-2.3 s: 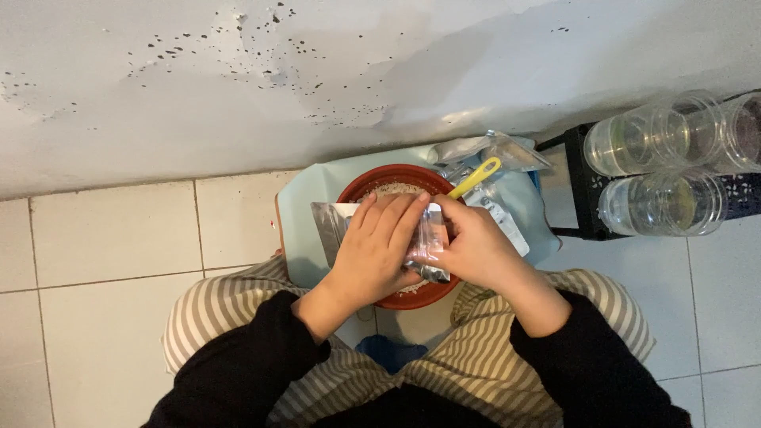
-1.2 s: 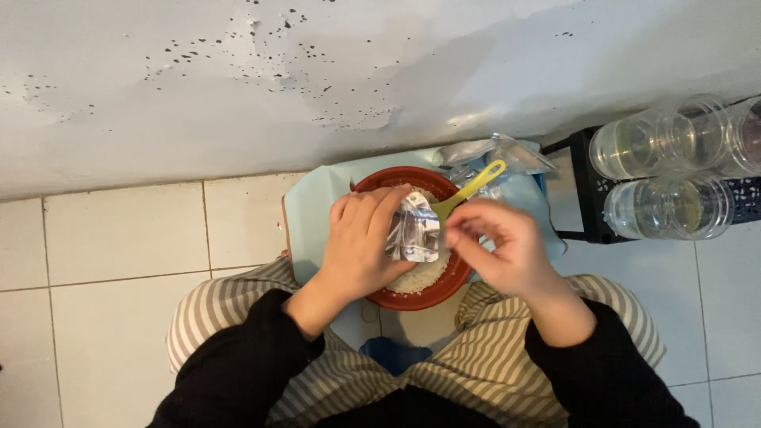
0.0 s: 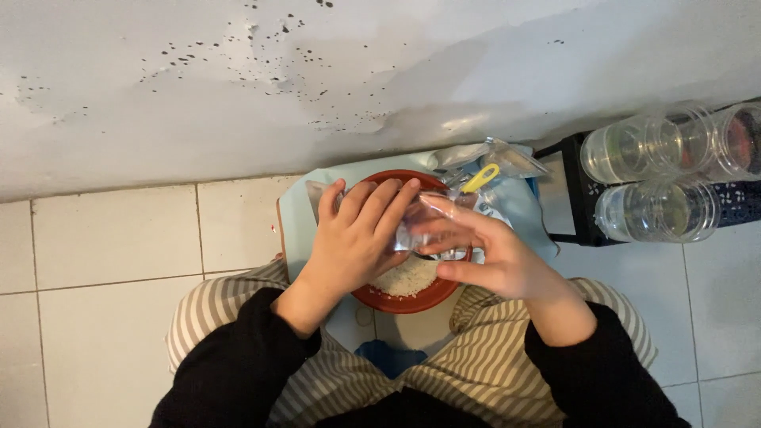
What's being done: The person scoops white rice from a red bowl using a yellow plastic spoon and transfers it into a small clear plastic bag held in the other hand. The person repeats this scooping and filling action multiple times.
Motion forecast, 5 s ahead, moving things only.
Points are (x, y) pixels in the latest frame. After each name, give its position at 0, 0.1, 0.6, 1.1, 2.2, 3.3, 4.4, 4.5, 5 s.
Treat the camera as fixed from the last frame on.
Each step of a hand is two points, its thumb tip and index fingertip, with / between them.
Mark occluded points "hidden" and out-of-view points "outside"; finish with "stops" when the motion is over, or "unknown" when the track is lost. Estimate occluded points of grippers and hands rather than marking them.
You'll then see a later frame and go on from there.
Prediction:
small clear plastic bag with silver backing: (407, 226) (410, 225) (418, 216) (416, 216) (418, 230) (408, 233) (347, 233) (347, 232) (366, 235)
yellow plastic spoon: (467, 188) (467, 188) (467, 188) (467, 188) (467, 188) (467, 188) (456, 204) (458, 203) (468, 205)
left hand: (404, 237)/(414, 181) (395, 241)/(414, 181) (384, 245)/(373, 160) (358, 198)/(353, 183) (422, 258)/(415, 193) (423, 252)/(414, 199) (359, 255)/(347, 200) (358, 253)/(344, 198) (365, 257)/(366, 205)
right hand: (437, 275)/(425, 202) (440, 275)/(426, 204) (466, 259)/(450, 190) (462, 250)/(452, 178) (437, 276)/(430, 214) (448, 250)/(444, 229) (456, 205)/(456, 202) (459, 211)/(458, 205) (474, 217)/(468, 205)

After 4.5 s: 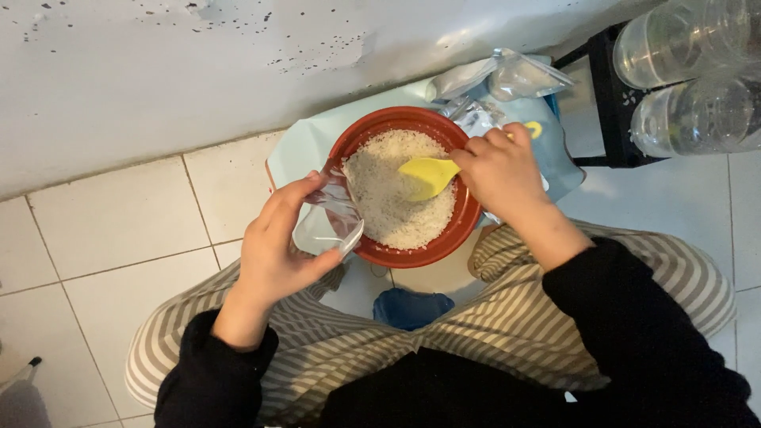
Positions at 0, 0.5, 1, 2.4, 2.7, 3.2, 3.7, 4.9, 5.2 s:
small clear plastic bag with silver backing: (327, 221) (352, 218) (345, 210) (367, 214) (367, 211) (369, 206) stops
yellow plastic spoon: (457, 163) (466, 165) (440, 171) (432, 186) (430, 181) (435, 180) (435, 185) (448, 187) (447, 188)
left hand: (344, 241)/(316, 184) (356, 240)/(345, 184) (358, 235)/(327, 161) (378, 242)/(351, 163) (383, 238)/(349, 155) (387, 235)/(352, 152) (386, 236)/(354, 153) (388, 235)/(358, 150) (380, 234)/(354, 150)
right hand: (462, 165)/(460, 159) (478, 171)/(471, 158) (453, 174)/(447, 172) (471, 175)/(466, 159) (477, 169)/(469, 157) (477, 169)/(472, 156) (480, 168)/(470, 161) stops

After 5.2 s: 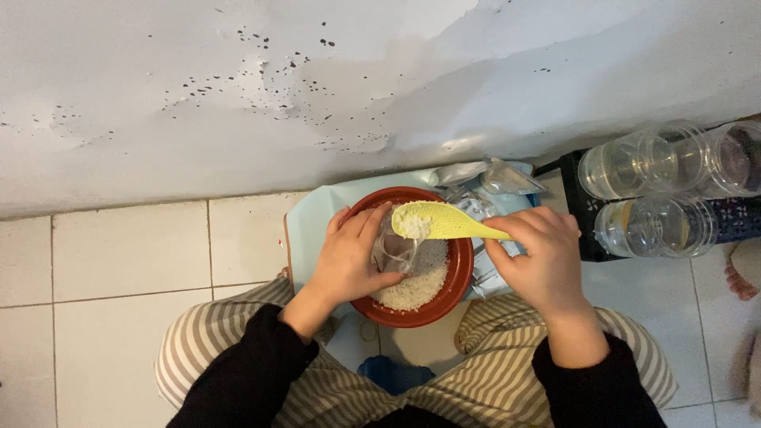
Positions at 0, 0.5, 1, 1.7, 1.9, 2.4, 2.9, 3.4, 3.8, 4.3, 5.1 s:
small clear plastic bag with silver backing: (395, 248) (397, 249) (398, 250) (397, 250) (398, 250) (396, 247) (369, 231) (366, 242) (376, 257) (374, 274) (366, 251)
yellow plastic spoon: (474, 227) (474, 223) (471, 226) (470, 224) (470, 226) (474, 223) (471, 236) (443, 222) (448, 226) (443, 228) (444, 238)
left hand: (398, 277)/(388, 203) (403, 277)/(389, 207) (404, 277)/(389, 207) (405, 276)/(388, 206) (404, 276)/(388, 205) (400, 275)/(388, 204) (385, 267)/(358, 186) (380, 275)/(363, 196) (384, 285)/(376, 213) (370, 303)/(376, 233) (359, 287)/(371, 214)
right hand: (490, 232)/(486, 224) (488, 231)/(485, 222) (482, 234)/(486, 226) (479, 233)/(486, 224) (477, 232)/(486, 226) (485, 233)/(492, 226) (479, 246)/(480, 238) (446, 229)/(439, 212) (429, 237)/(432, 237) (435, 235)/(442, 233) (459, 246)/(450, 224)

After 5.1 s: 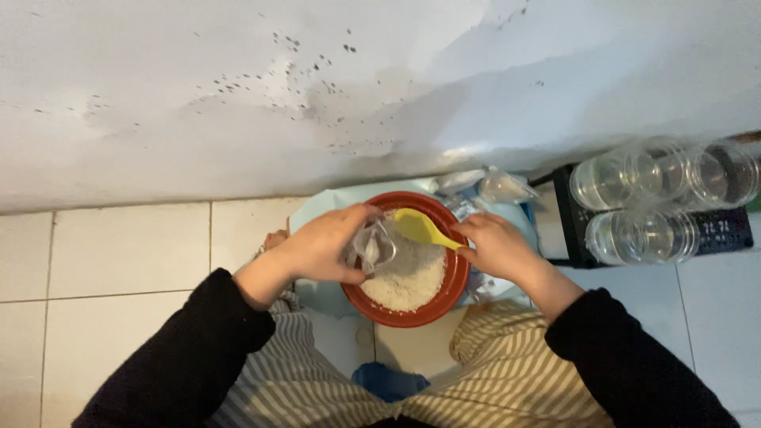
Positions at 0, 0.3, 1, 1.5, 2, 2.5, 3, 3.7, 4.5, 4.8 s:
small clear plastic bag with silver backing: (372, 245) (380, 221) (378, 221) (376, 227) (388, 228) (397, 238) (398, 238) (406, 242) stops
yellow plastic spoon: (447, 241) (443, 231) (451, 218) (477, 218) (469, 241) (494, 234) (509, 225) (498, 223) (484, 226) (485, 225)
left hand: (362, 279)/(380, 210) (383, 258)/(388, 181) (378, 257)/(381, 186) (377, 257)/(381, 191) (385, 258)/(393, 195) (393, 268)/(409, 201) (394, 269)/(407, 202) (403, 275)/(415, 207) stops
right hand: (462, 250)/(454, 229) (457, 241)/(446, 228) (458, 232)/(445, 222) (477, 230)/(472, 226) (463, 250)/(458, 247) (504, 239)/(489, 226) (521, 235)/(505, 221) (514, 238)/(494, 230) (501, 238)/(480, 232) (504, 237)/(482, 232)

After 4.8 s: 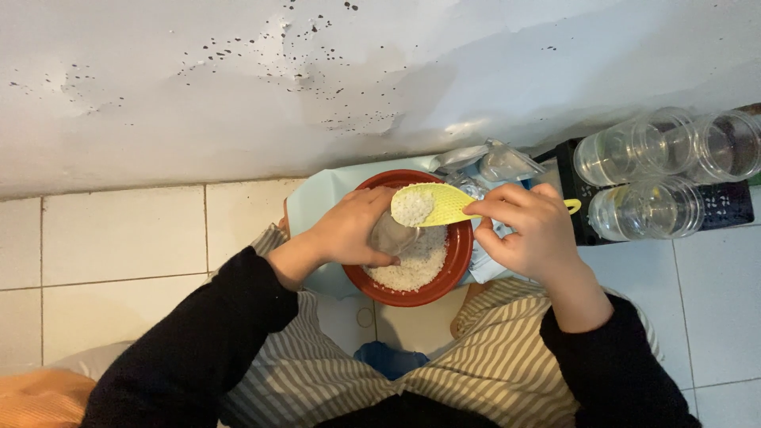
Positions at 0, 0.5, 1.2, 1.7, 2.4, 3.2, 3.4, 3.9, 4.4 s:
left hand: (395, 264)/(404, 194) (397, 265)/(404, 195) (395, 264)/(402, 193) (397, 265)/(401, 194) (396, 264)/(401, 193) (395, 263)/(400, 193) (395, 263)/(398, 193) (399, 261)/(399, 190) (407, 252)/(394, 181)

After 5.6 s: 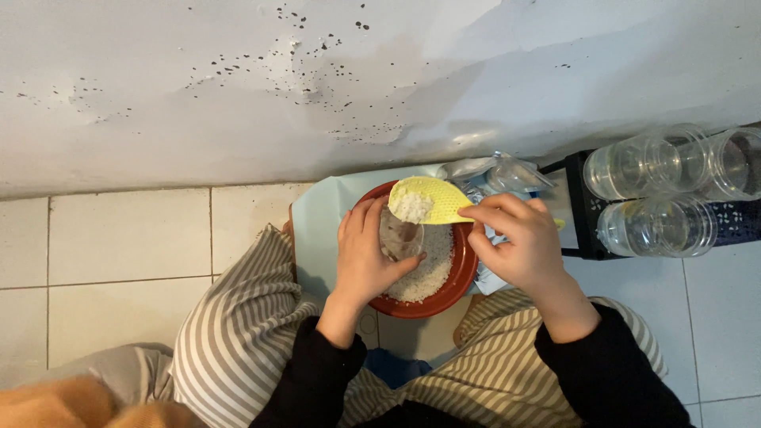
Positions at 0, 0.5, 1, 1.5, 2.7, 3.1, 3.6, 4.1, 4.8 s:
left hand: (422, 257)/(385, 198) (419, 257)/(379, 191) (429, 262)/(379, 190) (428, 256)/(389, 217) stops

